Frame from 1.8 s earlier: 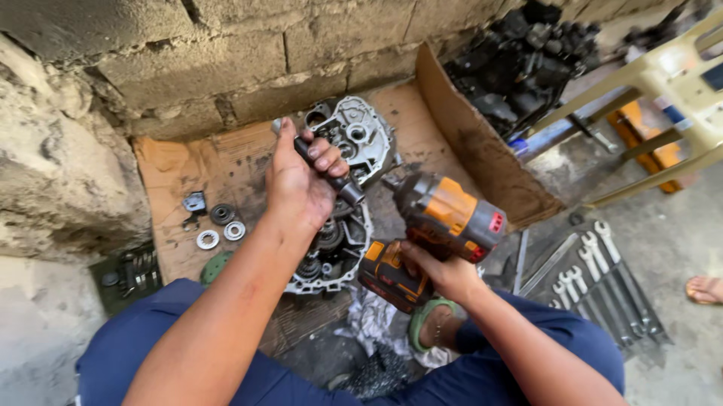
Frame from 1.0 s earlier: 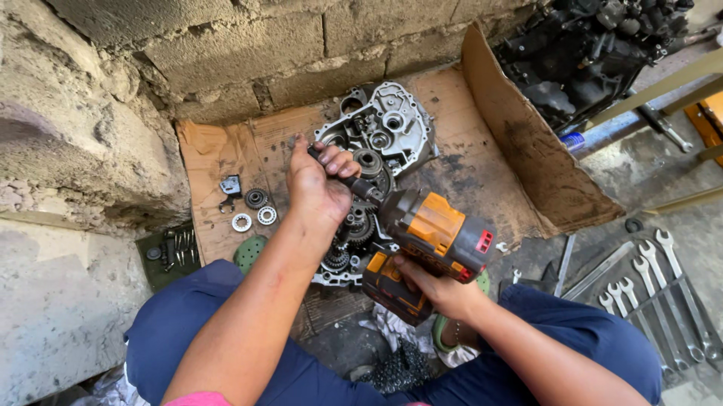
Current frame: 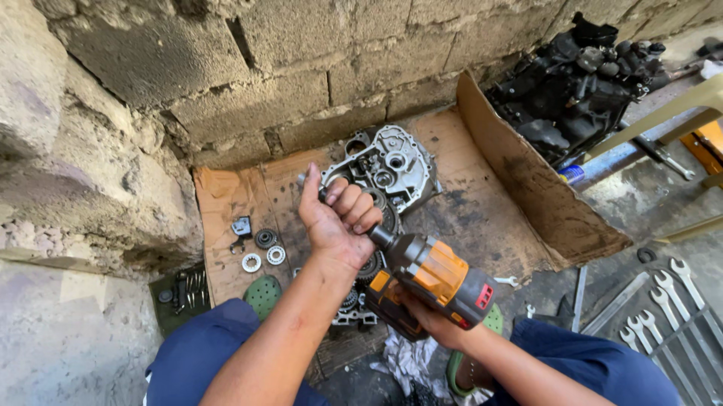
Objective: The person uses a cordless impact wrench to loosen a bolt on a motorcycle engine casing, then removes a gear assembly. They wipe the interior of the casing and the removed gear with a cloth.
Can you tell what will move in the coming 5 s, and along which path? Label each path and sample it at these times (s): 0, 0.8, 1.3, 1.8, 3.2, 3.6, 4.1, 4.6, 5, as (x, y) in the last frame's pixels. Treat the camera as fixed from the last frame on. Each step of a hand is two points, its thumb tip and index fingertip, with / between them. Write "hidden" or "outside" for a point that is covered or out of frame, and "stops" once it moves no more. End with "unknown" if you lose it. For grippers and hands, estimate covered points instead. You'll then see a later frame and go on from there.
orange and black cordless impact wrench: (432, 284) (463, 225) (449, 214) (450, 217) (450, 226) (449, 228) (451, 236) (444, 229) (446, 228)
socket extension bar: (345, 211) (392, 221) (386, 217) (386, 220) (376, 226) stops
left hand: (307, 162)/(327, 201) (376, 223)/(379, 215) (378, 212)/(386, 199) (386, 255)/(380, 266) (380, 266)/(375, 279) (382, 269)/(380, 279) stops
right hand: (400, 294)/(397, 286) (439, 229)/(443, 228) (419, 220)/(435, 225) (420, 225)/(434, 228) (418, 234)/(429, 239) (417, 239)/(420, 240) (426, 243)/(432, 248) (414, 239)/(427, 243) (422, 237)/(435, 239)

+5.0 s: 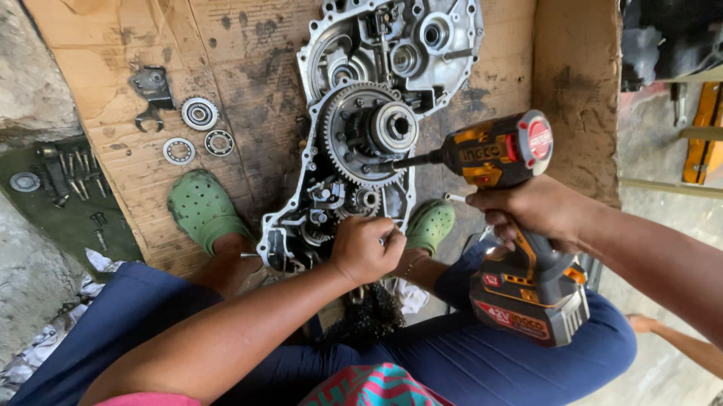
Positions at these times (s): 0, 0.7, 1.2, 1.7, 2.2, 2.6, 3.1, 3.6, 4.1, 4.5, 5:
orange and black cordless impact wrench: (511, 209) (516, 205) (516, 204) (515, 201) (516, 206) (515, 209) (567, 226) (652, 229) (613, 186) (528, 180) (510, 167)
socket extension bar: (402, 162) (400, 162) (404, 160) (401, 161) (406, 158) (408, 157) (450, 159) (550, 103) (554, 112) (555, 116) (535, 102)
left hand: (400, 229)/(386, 242) (402, 226)/(388, 238) (403, 228)/(391, 241) (402, 228)/(390, 239) (404, 228)/(391, 238) (400, 224)/(388, 234) (395, 223)/(385, 235) (390, 215)/(378, 225) (364, 202)/(352, 214) (343, 209)/(336, 226) (336, 200)/(330, 223)
right hand: (467, 203)/(486, 214) (470, 206)/(483, 214) (465, 205)/(478, 213) (471, 202)/(492, 210) (469, 202)/(483, 209) (478, 193)/(485, 202) (536, 215)/(536, 221) (640, 225)/(634, 214) (621, 199)/(629, 190) (524, 169)/(529, 167) (506, 159)/(508, 156)

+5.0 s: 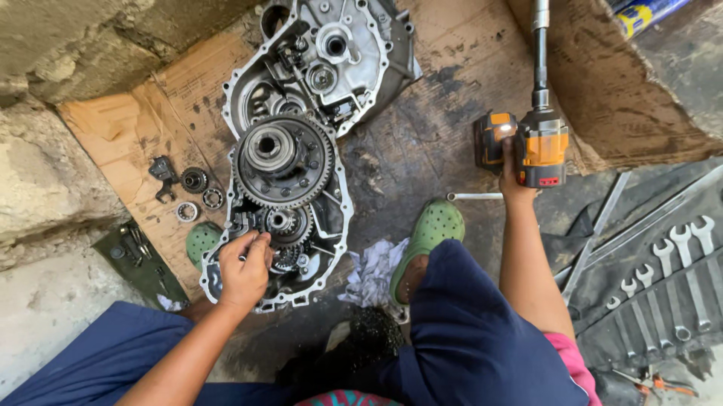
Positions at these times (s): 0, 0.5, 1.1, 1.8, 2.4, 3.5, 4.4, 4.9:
orange and black cordless impact wrench: (528, 144) (528, 142) (529, 142) outside stops
socket extension bar: (540, 54) (511, 55) (518, 49) (511, 64) stops
left hand: (266, 235)/(266, 256) (269, 231)/(270, 252) (278, 228)/(274, 246) (98, 199)/(110, 191) (93, 226)/(95, 220) (164, 258)/(166, 253) (269, 205)/(252, 232) (261, 200)/(265, 220)
right hand: (503, 138)/(508, 133) (506, 142)/(512, 133) (525, 167)/(553, 151) (398, 273)/(412, 201) (359, 262)/(362, 223) (352, 297)/(356, 257) (362, 383)/(361, 353) (386, 343)/(390, 300)

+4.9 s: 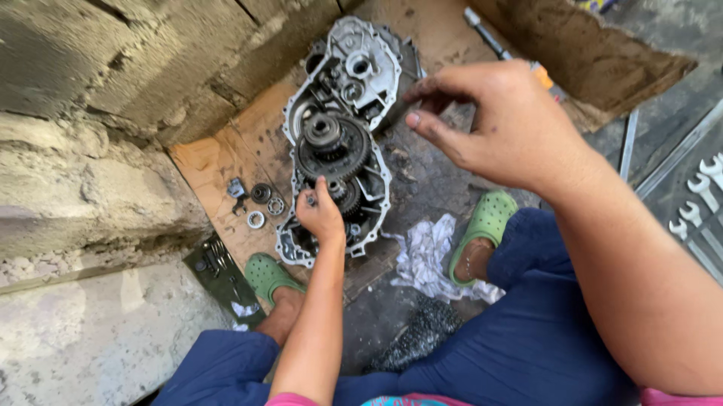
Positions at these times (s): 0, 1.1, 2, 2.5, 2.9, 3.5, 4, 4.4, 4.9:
stained white rag: (427, 257) (427, 257) (427, 257) (427, 257) (427, 257) (427, 257) (427, 257) (431, 240) hidden
left hand: (320, 178)/(323, 197) (319, 176)/(325, 194) (309, 184)/(315, 203) (322, 197)/(322, 202) (322, 185)/(326, 197) (326, 188)/(321, 205) (322, 177)/(331, 188) (325, 173)/(335, 185) (329, 170)/(336, 190)
right hand: (415, 124)/(414, 100) (413, 127)/(409, 105) (412, 133)/(416, 114) (422, 131)/(421, 115) (447, 96)/(449, 118) (441, 101)/(447, 114) (426, 114)/(434, 110) (395, 280)/(391, 250) (402, 194)/(400, 186)

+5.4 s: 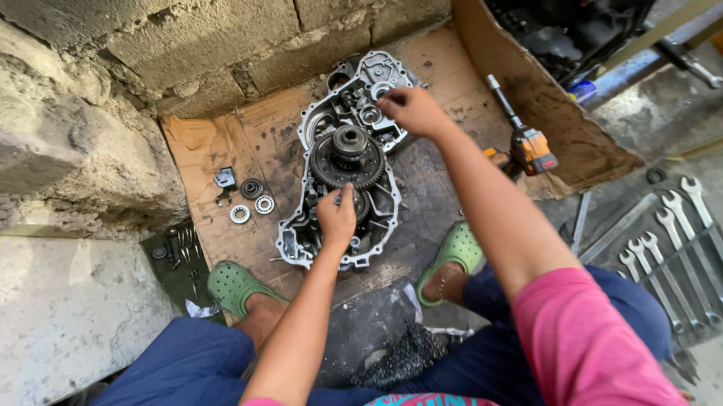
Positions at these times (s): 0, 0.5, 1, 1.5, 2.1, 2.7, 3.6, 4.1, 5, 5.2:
metal casing half with gears: (343, 201) (343, 207) (340, 227) (348, 237) (326, 234) (338, 228) (362, 228) (363, 228) stops
left hand: (350, 179)/(349, 199) (351, 215)/(352, 231) (331, 239)/(331, 261) (325, 226)/(326, 252) (264, 221)/(272, 248) (295, 207)/(297, 237) (379, 193)/(370, 214) (391, 187)/(381, 207) (392, 195)/(385, 215) (387, 202)/(377, 224)
right hand: (374, 102)/(379, 106) (374, 143)/(368, 159) (394, 161)/(372, 171) (426, 202)/(403, 193) (408, 193)/(383, 208) (413, 193)/(390, 187) (432, 229)/(412, 218) (445, 233)/(434, 247) (491, 166)/(498, 151) (498, 165)/(509, 155)

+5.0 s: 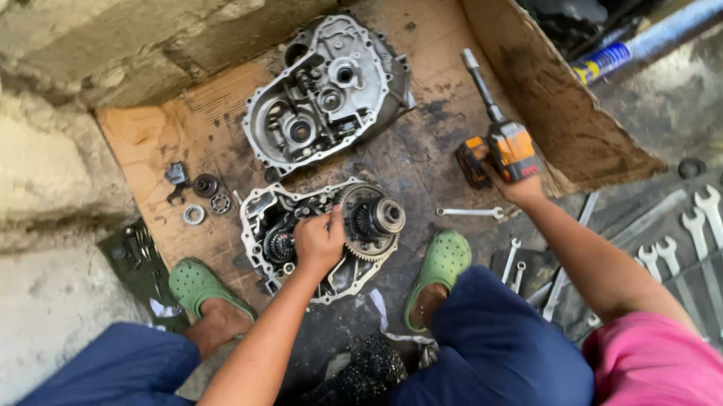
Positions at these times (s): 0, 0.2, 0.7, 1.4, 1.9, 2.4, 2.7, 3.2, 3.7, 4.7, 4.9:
orange and black cordless impact wrench: (500, 155) (503, 162) (664, 372) outside outside hidden hidden hidden outside outside hidden
socket extension bar: (481, 85) (492, 91) outside outside outside hidden hidden hidden hidden hidden hidden
stained white rag: hidden hidden (462, 367) (462, 367) (462, 367) hidden hidden hidden hidden outside outside
left hand: (340, 205)/(336, 226) (338, 210)/(330, 233) (327, 201)/(319, 214) (312, 196)/(310, 217) (301, 200)/(303, 212) (293, 190)/(287, 191) (162, 168)/(163, 172) (183, 223)/(178, 225) (72, 166)/(76, 161) (422, 226)/(416, 174) (474, 212)/(474, 88)
right hand: (472, 161)/(485, 139) (484, 157)/(500, 144) (624, 342)/(637, 337) outside outside unknown

